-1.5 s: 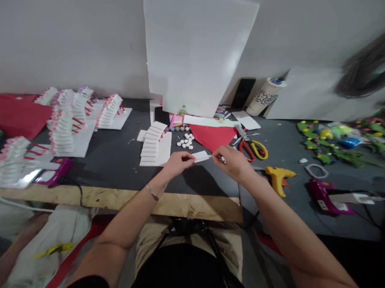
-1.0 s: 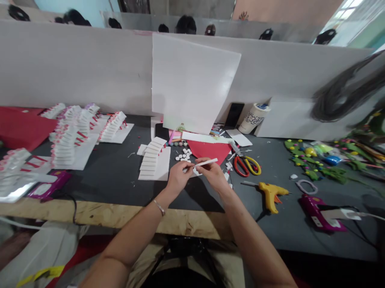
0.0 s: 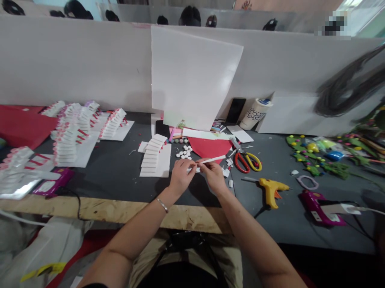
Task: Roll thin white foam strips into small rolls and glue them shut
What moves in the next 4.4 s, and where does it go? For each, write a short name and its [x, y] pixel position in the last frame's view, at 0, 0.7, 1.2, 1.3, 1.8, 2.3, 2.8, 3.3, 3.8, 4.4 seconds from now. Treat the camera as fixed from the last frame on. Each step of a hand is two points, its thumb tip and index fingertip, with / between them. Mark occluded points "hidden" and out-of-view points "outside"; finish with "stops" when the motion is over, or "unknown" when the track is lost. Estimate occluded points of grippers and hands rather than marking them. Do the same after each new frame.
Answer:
thin white foam strip: [206, 161] [208, 161] [211, 161] [211, 160] [211, 161] [214, 160] [213, 163] [213, 163] [214, 161] [212, 164]

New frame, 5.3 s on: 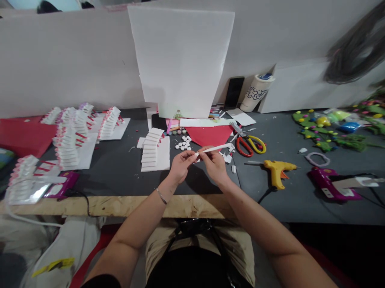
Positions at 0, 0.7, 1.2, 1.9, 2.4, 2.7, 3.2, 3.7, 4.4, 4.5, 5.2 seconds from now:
thin white foam strip: [211, 149] [209, 157] [210, 149] [209, 150] [207, 149] [207, 152] [208, 151] [206, 152] stops

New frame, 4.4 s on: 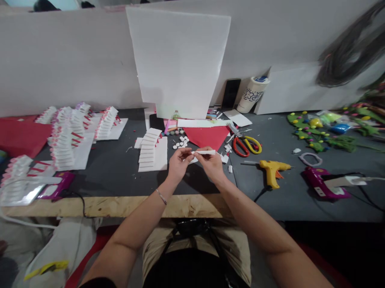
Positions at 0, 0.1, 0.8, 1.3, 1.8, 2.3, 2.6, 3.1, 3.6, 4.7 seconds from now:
thin white foam strip: [203, 152] [203, 152] [202, 152] [196, 153] [193, 153] [196, 156] stops
right hand: [194, 153]/[197, 154] [194, 154]/[197, 154] [194, 155]/[197, 154] [198, 155]/[198, 147] [197, 154]/[195, 158] [195, 158]/[196, 158] [196, 157]/[195, 158] [197, 157]/[197, 161] stops

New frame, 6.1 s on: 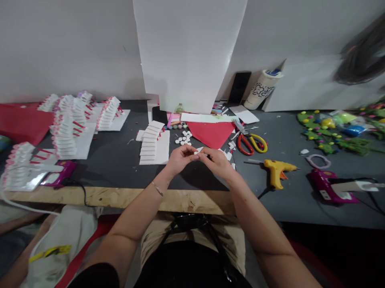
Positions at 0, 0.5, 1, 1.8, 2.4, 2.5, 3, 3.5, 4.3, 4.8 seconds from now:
right hand: [198, 154]/[201, 160] [197, 153]/[197, 153] [197, 153]/[200, 154] [198, 153]/[199, 154] [197, 155]/[198, 154] [199, 154]/[200, 152] [198, 152]/[198, 152] [198, 151]/[200, 152] [198, 152]/[198, 152] [198, 153]/[201, 154]

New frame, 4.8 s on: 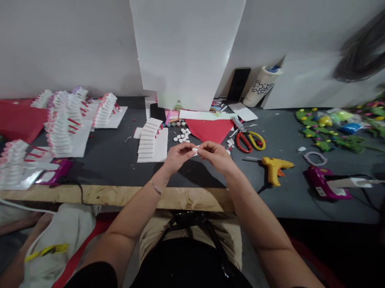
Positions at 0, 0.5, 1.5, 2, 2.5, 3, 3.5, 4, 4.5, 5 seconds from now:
thin white foam strip: [195, 150] [195, 150] [190, 146] [189, 144] [191, 142] [187, 153] [186, 157] stops
yellow hot glue gun: [274, 166] [274, 166] [274, 166] [274, 166] [274, 162] [255, 169] [225, 180] [222, 180] [222, 180] [218, 180]
left hand: [197, 153]/[195, 150] [199, 155]/[193, 152] [190, 146]/[189, 145] [190, 146]/[185, 140] [191, 149]/[186, 140] [186, 157]/[181, 149] [186, 159]/[182, 150] stops
right hand: [197, 151]/[199, 152] [196, 152]/[197, 153] [203, 143]/[201, 143] [222, 153]/[222, 154] [265, 171]/[278, 163] unknown

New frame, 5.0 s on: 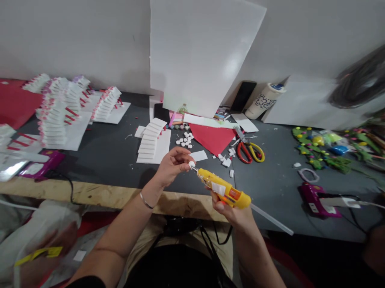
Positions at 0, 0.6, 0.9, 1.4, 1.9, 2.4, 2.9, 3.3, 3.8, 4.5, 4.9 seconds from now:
yellow hot glue gun: [224, 190] [224, 190] [235, 193] [256, 170] [253, 172] stops
left hand: [193, 168]/[188, 156] [191, 166]/[187, 154] [190, 163]/[185, 152] [189, 161]/[182, 150] [189, 166]/[193, 159] [186, 169]/[194, 168] [187, 171]/[190, 172] [187, 172]/[193, 173] stops
right hand: [213, 204]/[216, 204] [213, 205]/[216, 205] [224, 209]/[219, 200] [250, 174]/[259, 168] [258, 179]/[269, 170] [275, 181]/[286, 175] [276, 181]/[287, 174] stops

